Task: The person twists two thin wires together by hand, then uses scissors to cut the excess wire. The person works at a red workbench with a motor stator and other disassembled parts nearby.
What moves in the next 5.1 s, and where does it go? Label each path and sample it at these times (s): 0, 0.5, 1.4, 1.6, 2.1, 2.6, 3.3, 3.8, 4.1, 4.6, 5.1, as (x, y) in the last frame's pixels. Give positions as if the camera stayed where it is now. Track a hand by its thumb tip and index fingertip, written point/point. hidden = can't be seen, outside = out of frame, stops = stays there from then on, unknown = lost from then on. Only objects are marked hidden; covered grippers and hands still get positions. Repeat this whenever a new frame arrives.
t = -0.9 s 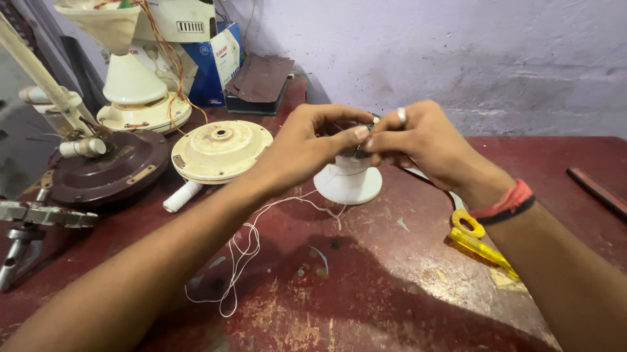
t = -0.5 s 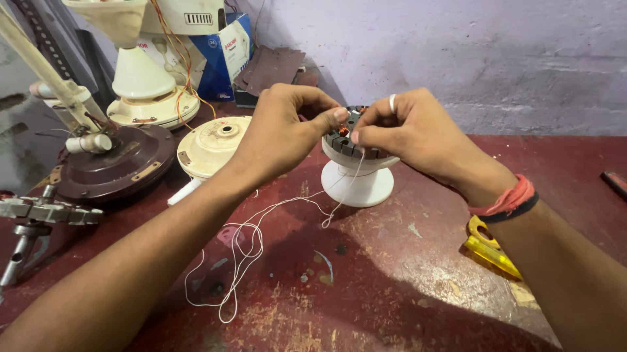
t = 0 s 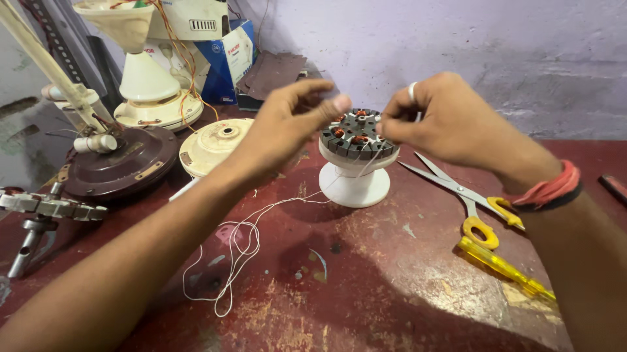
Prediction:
thin white string: (263, 212) (265, 212) (269, 211) (271, 208) (269, 210) (276, 220) (296, 220) (330, 213) (365, 182) (405, 233) (408, 226)
left hand: (342, 104)/(334, 91) (354, 104)/(357, 106) (367, 131)/(364, 129) (369, 109)/(364, 107) (344, 36)/(345, 43) (282, 131)/(272, 151) (350, 188)/(320, 185) (335, 197)/(332, 211) (338, 293)/(343, 310) (395, 220)/(323, 215) (344, 221)/(338, 221)
right hand: (386, 127)/(388, 130) (394, 134)/(398, 148) (378, 146)/(384, 148) (375, 154)/(389, 159) (340, 188)/(370, 198) (344, 189)/(374, 184) (476, 173)/(451, 177) (393, 196)/(387, 195) (377, 200)/(376, 201) (385, 196)/(366, 211) (385, 199)/(379, 171)

